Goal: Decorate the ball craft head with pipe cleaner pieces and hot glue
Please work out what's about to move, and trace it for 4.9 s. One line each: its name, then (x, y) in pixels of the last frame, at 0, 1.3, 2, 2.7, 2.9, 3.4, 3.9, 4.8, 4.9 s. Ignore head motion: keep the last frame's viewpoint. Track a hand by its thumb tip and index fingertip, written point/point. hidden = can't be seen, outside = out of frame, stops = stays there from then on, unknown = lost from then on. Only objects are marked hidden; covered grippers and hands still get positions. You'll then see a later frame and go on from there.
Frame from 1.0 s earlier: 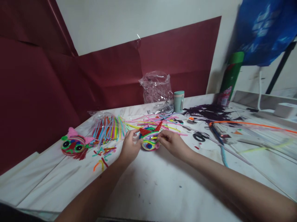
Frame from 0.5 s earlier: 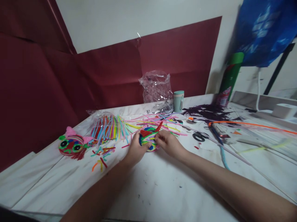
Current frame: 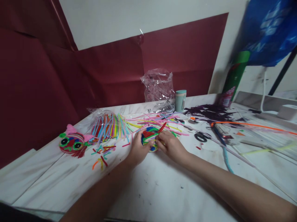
right hand: (157, 140)/(158, 145) (160, 139)/(161, 142) (160, 140)/(161, 143) (160, 141)/(160, 143) (161, 141)/(160, 144) (161, 141)/(161, 143) (162, 140)/(163, 143) stops

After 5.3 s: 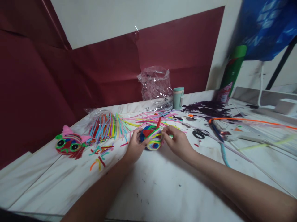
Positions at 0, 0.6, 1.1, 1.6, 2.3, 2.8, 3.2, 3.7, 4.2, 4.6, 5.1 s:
short yellow pipe cleaner piece: (155, 141) (156, 138) (155, 144) (155, 147) (156, 152) (154, 148) (155, 151) (151, 146) (154, 155) (159, 153) (156, 164)
left hand: (149, 138)/(143, 129) (147, 139)/(149, 145) (152, 145)/(153, 152) (156, 149)/(153, 152) (157, 154)/(155, 158) (157, 149)/(154, 155) (156, 153)/(154, 158) (155, 148)/(154, 154) (159, 159)/(154, 161) (157, 157)/(155, 163) (153, 165)/(152, 170)
right hand: (162, 133)/(163, 136) (165, 133)/(163, 133) (163, 141)/(160, 144) (160, 150)/(161, 153) (159, 151)/(162, 157) (158, 146)/(159, 151) (160, 153)/(158, 158) (158, 147)/(158, 151) (160, 159)/(163, 164) (161, 150)/(164, 156) (158, 162)/(160, 165)

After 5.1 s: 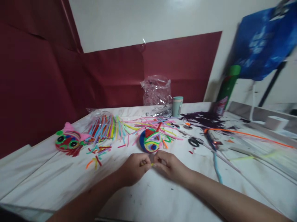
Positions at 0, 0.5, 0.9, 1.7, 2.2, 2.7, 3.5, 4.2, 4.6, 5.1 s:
multicolored ball craft head with red ears: (150, 140) (150, 140) (151, 140) (145, 138) (145, 138) (145, 138) (147, 136) (148, 140) (144, 135) (146, 134)
short yellow pipe cleaner piece: (152, 165) (133, 153) (126, 151) (112, 148) stops
long yellow pipe cleaner: hidden hidden hidden hidden hidden hidden hidden hidden (168, 116) (168, 105)
left hand: (150, 166)/(148, 171) (130, 154)/(128, 161) (138, 151)/(134, 135) (146, 137)/(141, 130) (146, 136)/(141, 129) (145, 135)/(142, 130) (147, 143)/(137, 128) (149, 148)/(142, 131) (144, 141)/(137, 129) (142, 138)/(134, 126)
right hand: (154, 164)/(156, 167) (158, 153)/(159, 157) (159, 147)/(159, 139) (158, 155)/(152, 141) (157, 155)/(151, 141) (157, 153)/(153, 140) (160, 144)/(158, 140) (169, 132)/(171, 130) (176, 120)/(177, 122) (185, 120)/(189, 124)

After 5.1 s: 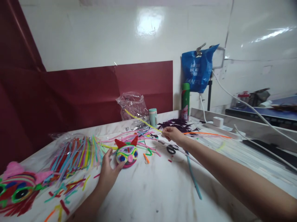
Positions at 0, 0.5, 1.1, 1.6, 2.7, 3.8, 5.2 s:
multicolored ball craft head with red ears: (127, 155) (130, 157) (130, 157) (130, 156) (130, 157) (127, 158) (130, 163)
long yellow pipe cleaner: (143, 121) (146, 145) (146, 145) (146, 145) (146, 145) hidden (147, 126)
left hand: (122, 160)/(112, 148) (127, 167)/(117, 150) (124, 164)/(115, 151) (124, 164)/(116, 150) (126, 165)/(119, 150) (128, 168)/(118, 153) (110, 152)/(103, 143)
right hand: (160, 132)/(164, 136) (149, 132)/(149, 130) (146, 135)/(146, 133) (151, 133)/(153, 133) (154, 146)/(152, 148) (136, 153)/(135, 151) (162, 142)/(166, 146)

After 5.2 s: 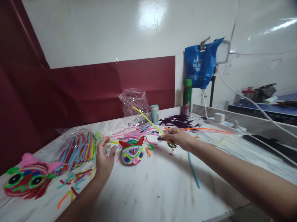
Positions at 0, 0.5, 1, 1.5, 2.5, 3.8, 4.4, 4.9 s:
long yellow pipe cleaner: (148, 121) (145, 197) (132, 201) (122, 202) outside (118, 219) (115, 219) (114, 219)
left hand: (114, 144)/(107, 137) (139, 197)/(141, 200) (125, 205)/(121, 217) (129, 198)/(129, 202) (155, 195)/(158, 197) (148, 196)/(153, 202) (144, 195)/(149, 202) (145, 194)/(150, 198)
right hand: (162, 136)/(166, 140) (165, 203)/(168, 207) (165, 188)/(169, 193) (162, 185)/(166, 194) (163, 187)/(164, 193) (157, 194)/(155, 200) (152, 196)/(152, 200) (148, 194)/(152, 199)

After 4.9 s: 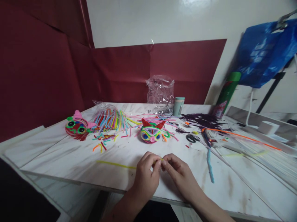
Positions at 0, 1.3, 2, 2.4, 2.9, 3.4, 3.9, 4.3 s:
long yellow pipe cleaner: (130, 168) (137, 168) (178, 122) (175, 130) stops
left hand: (158, 161)/(163, 165) (162, 167)/(165, 176) (136, 140)/(132, 133) (150, 138)/(144, 123) (148, 132)/(143, 127) stops
right hand: (162, 160)/(163, 166) (172, 158)/(172, 165) (204, 104)/(204, 107) (160, 130)/(161, 122) (154, 131)/(152, 129) (153, 133)/(151, 126) (150, 136)/(151, 127) (148, 141)/(151, 128)

